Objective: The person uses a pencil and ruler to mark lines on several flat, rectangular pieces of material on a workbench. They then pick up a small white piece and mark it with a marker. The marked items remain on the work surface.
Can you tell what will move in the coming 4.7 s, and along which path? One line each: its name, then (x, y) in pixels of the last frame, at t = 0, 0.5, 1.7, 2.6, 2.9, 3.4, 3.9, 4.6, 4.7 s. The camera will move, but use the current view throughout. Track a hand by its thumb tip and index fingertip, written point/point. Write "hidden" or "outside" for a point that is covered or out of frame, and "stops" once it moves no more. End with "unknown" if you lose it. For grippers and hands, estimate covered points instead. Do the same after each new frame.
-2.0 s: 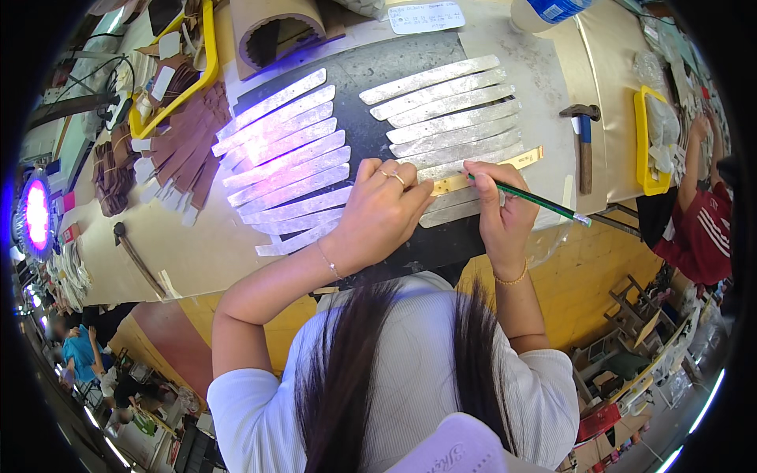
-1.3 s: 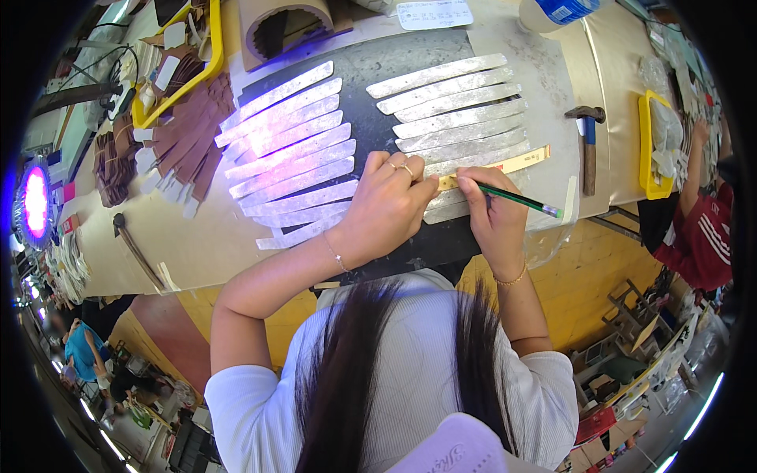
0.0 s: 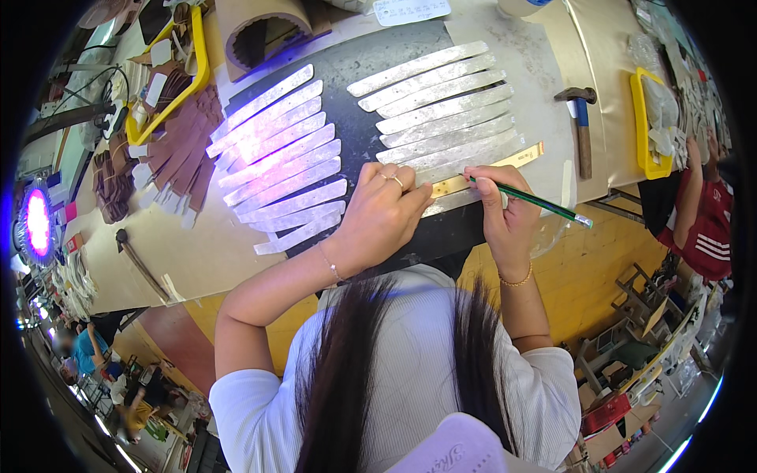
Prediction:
green pencil: (530, 199) (503, 199) (537, 210) (517, 211) (512, 211) (513, 203) (520, 215) (511, 121) (517, 125)
yellow template ruler: (467, 181) (474, 176) (475, 192) (482, 189) (482, 189) (480, 189) (456, 187) (467, 37) (467, 37)
left hand: (429, 204)/(430, 191) (429, 202)/(431, 191) (436, 217)/(439, 203) (439, 214)/(440, 201) (439, 212)/(440, 201) (440, 211)/(441, 199) (396, 196)/(410, 180) (336, 172)/(336, 146) (337, 171)/(338, 145)
right hand: (473, 178)/(472, 171) (456, 186)/(457, 179) (484, 187)/(480, 181) (468, 195)/(469, 189) (464, 196)/(467, 190) (469, 193)/(470, 188) (502, 188)/(506, 171) (514, 102)/(508, 96) (512, 107)/(503, 101)

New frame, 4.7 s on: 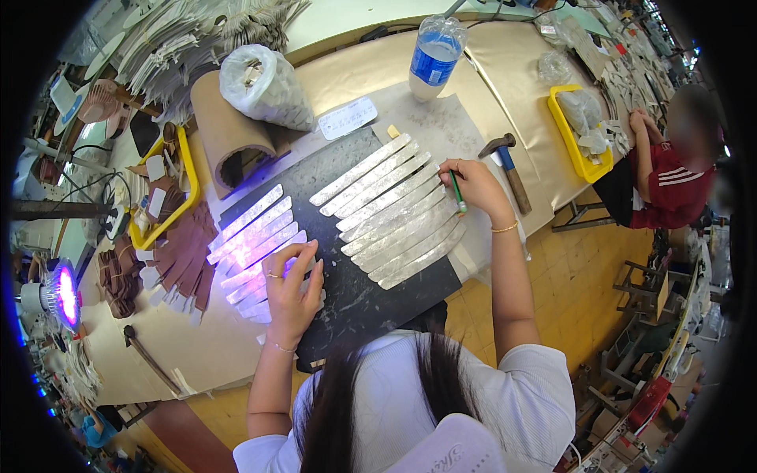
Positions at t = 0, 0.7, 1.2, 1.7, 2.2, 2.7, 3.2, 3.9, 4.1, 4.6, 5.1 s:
green pencil: (457, 190) (435, 158) stops
single silver-grey strip: (426, 260) (426, 260) (426, 260) (426, 258) (420, 279) (436, 298) (395, 309) (387, 294) (387, 294) (388, 291) (377, 282)
left hand: (316, 265)/(312, 244) (308, 261)/(306, 240) (292, 289)/(288, 275) (307, 327)/(296, 317) (333, 327)/(316, 309) (392, 341)/(383, 317) (374, 324)/(369, 307) (369, 322)/(367, 311) (369, 319)/(367, 309) (368, 313)/(367, 304) (363, 309)/(363, 300)
right hand: (448, 176)/(440, 173) (444, 160)/(449, 135) (457, 166)/(454, 150) (425, 270)/(423, 258) (421, 287)/(421, 285) (425, 322)/(415, 335) (396, 322)/(389, 310) (384, 318)/(381, 305) (383, 316)/(382, 302) (383, 312)/(382, 299) (381, 302)/(379, 288)

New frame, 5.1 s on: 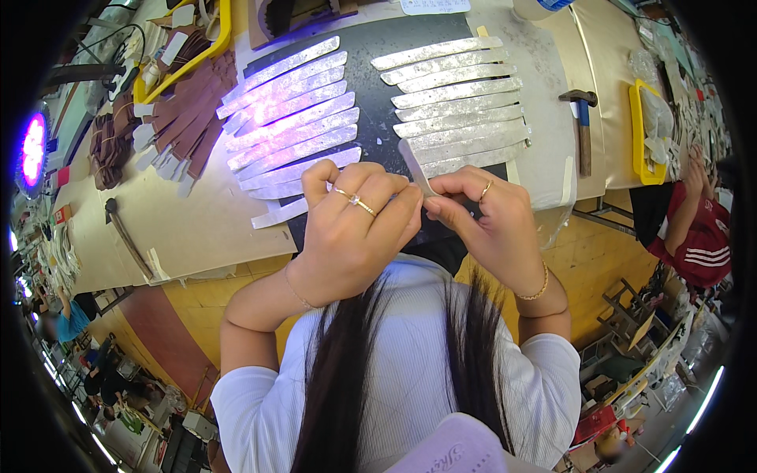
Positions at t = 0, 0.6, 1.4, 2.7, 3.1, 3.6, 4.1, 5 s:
single silver-grey strip: (422, 181) (469, 186) (456, 174) hidden hidden hidden hidden hidden
bunch of silver-grey strips: (457, 106) (457, 106) (471, 178) (461, 164) (454, 128) (456, 145) (452, 141) (456, 114)
bunch of silver-grey strips: (291, 125) (291, 125) (308, 185) (310, 163) (308, 164) (316, 172) (294, 185) (295, 141)
left hand: (403, 207)/(412, 193) (330, 244)/(323, 237) (310, 193)/(308, 182) (318, 172)/(311, 155) (315, 172)/(308, 152) (312, 186)/(312, 159) (291, 191)/(300, 170) (297, 149)/(292, 135)
right hand: (428, 204)/(431, 186) (478, 182)/(479, 173) (467, 181)/(469, 170) (458, 171)/(458, 153) (448, 139)/(445, 118) (438, 162)/(427, 141) (459, 157)/(451, 135) (444, 121)/(449, 104)

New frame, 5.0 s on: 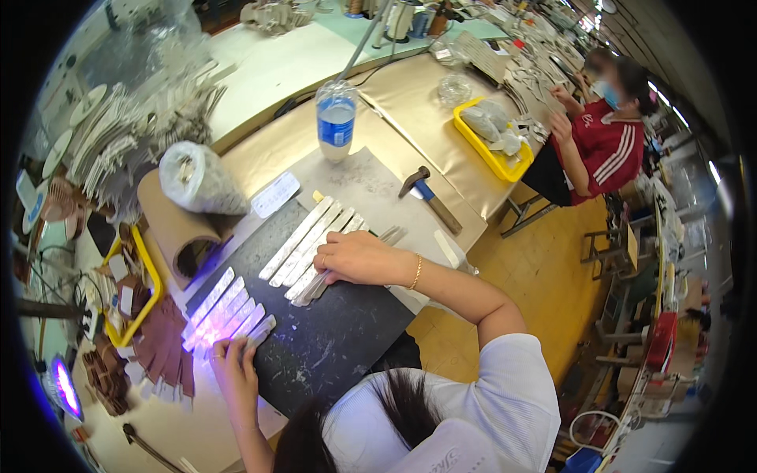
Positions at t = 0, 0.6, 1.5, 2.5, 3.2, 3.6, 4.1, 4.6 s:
bunch of silver-grey strips: (337, 270) (335, 268) (339, 269) (333, 269) (331, 266) (327, 259) (318, 253) (317, 251)
bunch of silver-grey strips: (246, 343) (248, 345) (256, 355) (244, 338) (241, 335) (240, 337) (234, 324) (232, 322)
left hand: (250, 350)/(241, 342) (254, 353)/(245, 345) (267, 358)/(261, 347) (258, 338)/(248, 328) (257, 336)/(246, 325) (257, 337)/(248, 324) (248, 324)/(237, 310) (248, 321)/(236, 307)
right hand: (330, 283)/(327, 269) (330, 286)/(323, 265) (343, 284)/(332, 268) (343, 285)/(329, 268) (339, 274)/(327, 263) (334, 270)/(317, 258) (325, 263)/(308, 250) (321, 266)/(303, 251)

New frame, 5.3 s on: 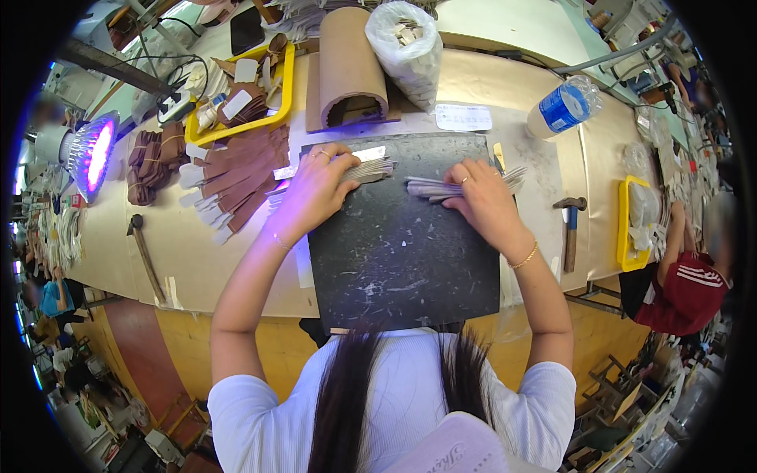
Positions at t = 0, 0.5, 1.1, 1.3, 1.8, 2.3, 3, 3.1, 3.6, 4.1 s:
bunch of silver-grey strips: (464, 187) (462, 191) (448, 210) (449, 206) (441, 220) (507, 182) (558, 168) (544, 166) stops
bunch of silver-grey strips: (335, 179) (330, 184) (335, 210) (334, 210) (339, 210) (340, 195) (421, 238) (419, 239) (432, 249) (447, 259)
left hand: (354, 182)/(354, 161) (355, 190)/(352, 160) (355, 206)/(354, 180) (357, 208)/(354, 183) (360, 209)/(354, 184) (345, 199)/(340, 177) (406, 228)/(403, 214) (402, 229)/(400, 214) (421, 248)/(414, 229) (436, 265)/(430, 238)
right hand: (449, 205)/(451, 181) (446, 209)/(443, 182) (427, 226)/(425, 197) (430, 223)/(429, 198) (419, 233)/(416, 203) (493, 207)/(496, 173) (545, 175)/(541, 160) (525, 171)/(523, 150) (493, 212)/(498, 166) (566, 217)/(579, 210)

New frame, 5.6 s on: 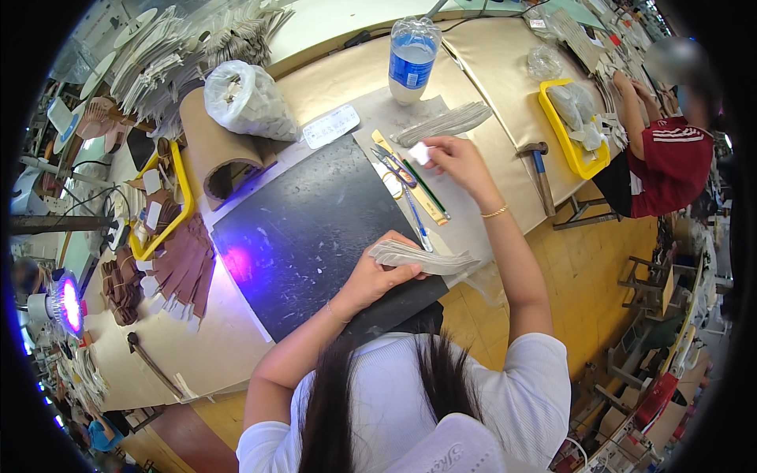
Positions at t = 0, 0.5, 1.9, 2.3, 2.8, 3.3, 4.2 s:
bunch of silver-grey strips: (422, 259) (408, 246) (461, 141) stops
small white piece: (420, 153) (380, 163) hidden hidden hidden hidden hidden
blue pen: (418, 218) (418, 218) (428, 200) (401, 184) (412, 185) (421, 199) (434, 217)
left hand: (419, 264)/(416, 252) (405, 249)/(399, 233) (373, 172)/(364, 166) (372, 186)/(370, 174) (377, 196)/(374, 180) (386, 204)/(387, 188) (398, 214)/(394, 203)
right hand: (428, 151)/(421, 143) (416, 260)/(401, 228) (423, 210)/(428, 201) (396, 196)/(401, 185) (407, 198)/(412, 191) (413, 203)/(419, 199) (421, 222)/(414, 214)

